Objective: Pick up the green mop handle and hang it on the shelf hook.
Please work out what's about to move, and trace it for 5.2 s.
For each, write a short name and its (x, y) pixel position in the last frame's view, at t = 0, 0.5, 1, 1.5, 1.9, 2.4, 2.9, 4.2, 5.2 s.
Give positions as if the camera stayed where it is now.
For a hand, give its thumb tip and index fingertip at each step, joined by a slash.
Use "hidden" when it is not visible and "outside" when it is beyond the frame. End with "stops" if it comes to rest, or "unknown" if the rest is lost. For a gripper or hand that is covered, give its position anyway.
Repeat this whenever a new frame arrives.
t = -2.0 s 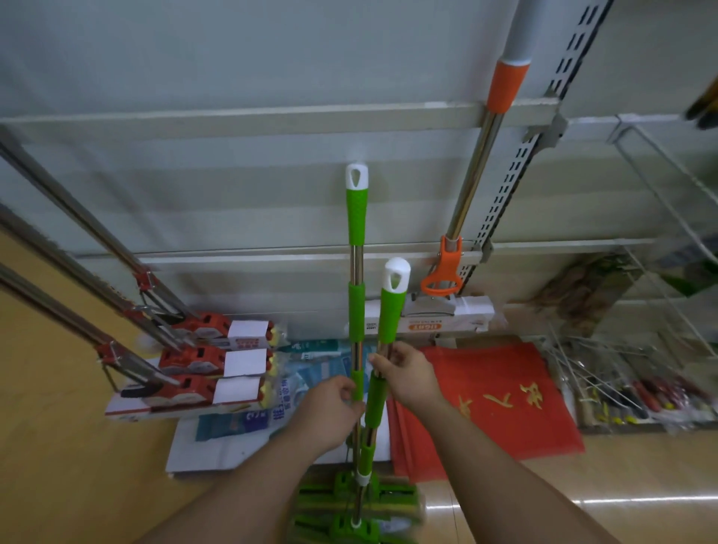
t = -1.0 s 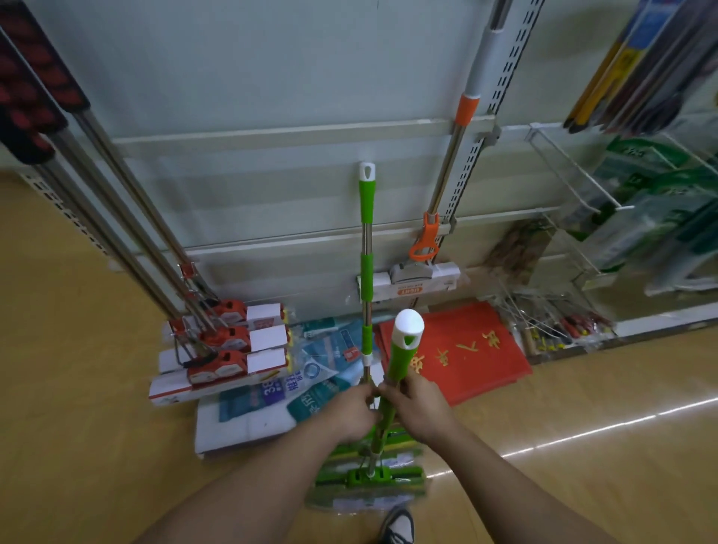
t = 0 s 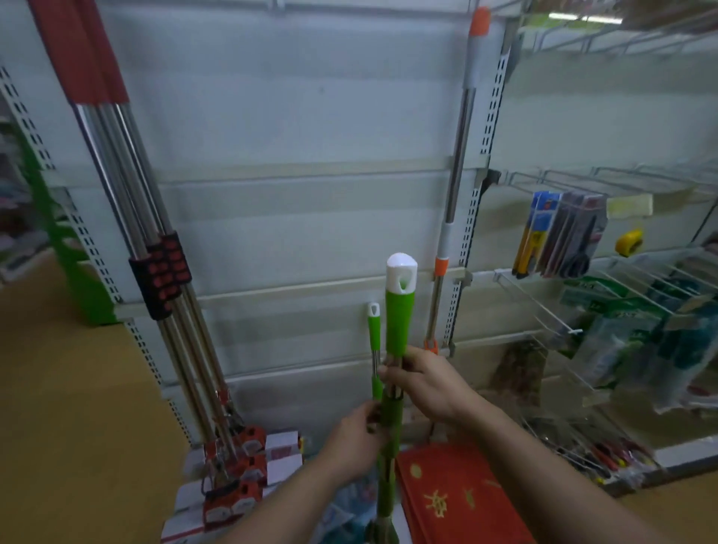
green sponge mop: (388, 460) (395, 382) (396, 331) (366, 295) (324, 268) (301, 244) (306, 239) (300, 221) (299, 217)
left hand: (391, 426)/(394, 409) (401, 374)/(389, 365) (402, 311)/(397, 299) (369, 271)/(368, 260) (328, 236)/(334, 222) (302, 206)/(306, 193) (310, 202)/(312, 188) (294, 189)/(303, 188) (293, 181)/(301, 185)
right hand: (376, 367)/(385, 375) (387, 294)/(388, 300) (376, 224)/(378, 232) (346, 156)/(372, 191) (299, 101)/(319, 150) (269, 75)/(293, 116) (275, 87)/(297, 124) (277, 99)/(287, 131) (279, 100)/(281, 126)

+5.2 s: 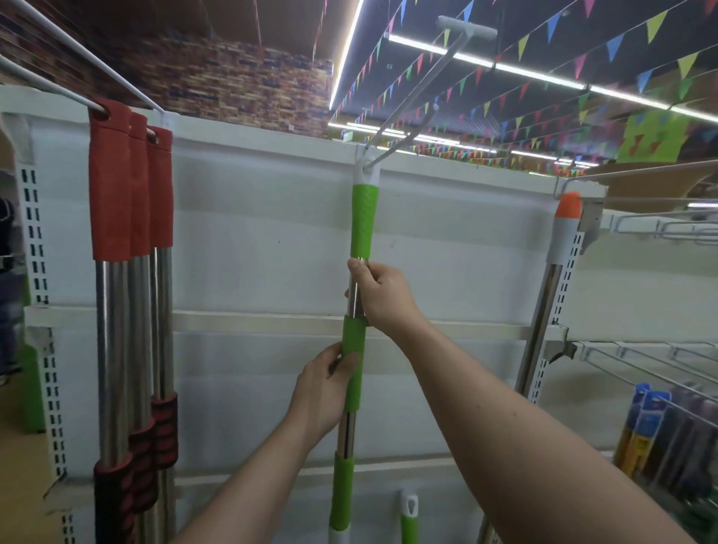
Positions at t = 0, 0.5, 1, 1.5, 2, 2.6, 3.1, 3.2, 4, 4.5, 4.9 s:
green sponge mop: (351, 398) (348, 400) (346, 419) (343, 416) (406, 471) stops
green sponge mop: (409, 523) (409, 523) (409, 523) (409, 523) (409, 523) (409, 523) (409, 523) (409, 523) outside outside outside
left hand: (351, 350)/(360, 354) (350, 351)/(352, 347) (355, 381)/(350, 369) (340, 430)/(334, 419) (375, 478)/(367, 463) outside/(411, 537) outside outside outside outside outside
right hand: (354, 258)/(353, 288) (351, 260)/(346, 285) (349, 278)/(345, 301) (354, 349)/(356, 352) (388, 429)/(391, 440) (452, 481)/(451, 489) (442, 534)/(442, 541) (430, 535)/(432, 537) (402, 538)/(406, 528) outside outside

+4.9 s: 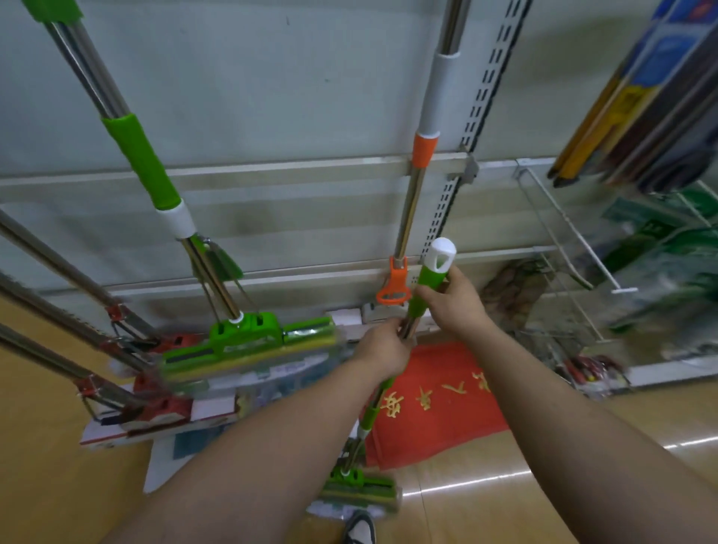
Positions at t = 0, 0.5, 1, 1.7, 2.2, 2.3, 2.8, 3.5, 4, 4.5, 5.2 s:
green sponge mop: (384, 381) (361, 405) (327, 423) (252, 419) (71, 376) outside outside hidden hidden hidden hidden
left hand: (414, 336)/(411, 326) (383, 374)/(384, 361) (347, 385)/(344, 372) (274, 338)/(270, 327) (146, 261)/(145, 253) (92, 238)/(112, 222) outside unknown
right hand: (413, 289)/(420, 278) (368, 323)/(380, 319) (308, 332)/(324, 323) (143, 196)/(180, 193) unknown

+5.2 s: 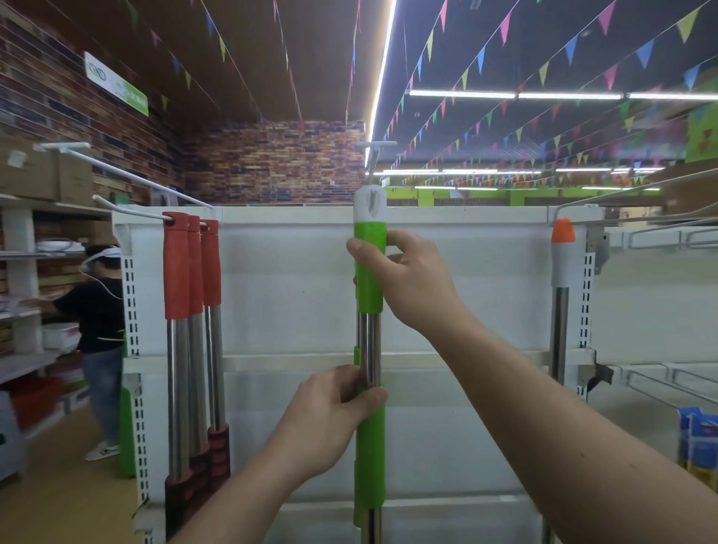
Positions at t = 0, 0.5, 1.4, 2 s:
green sponge mop: (370, 471) (367, 448) (371, 440) (362, 440)
left hand: (383, 386)/(377, 396) (377, 369)/(375, 377) (380, 358)/(377, 367) (369, 384)/(365, 364)
right hand: (352, 239)/(357, 250) (351, 254)/(361, 259) (351, 257)/(372, 266) (347, 311)/(368, 308)

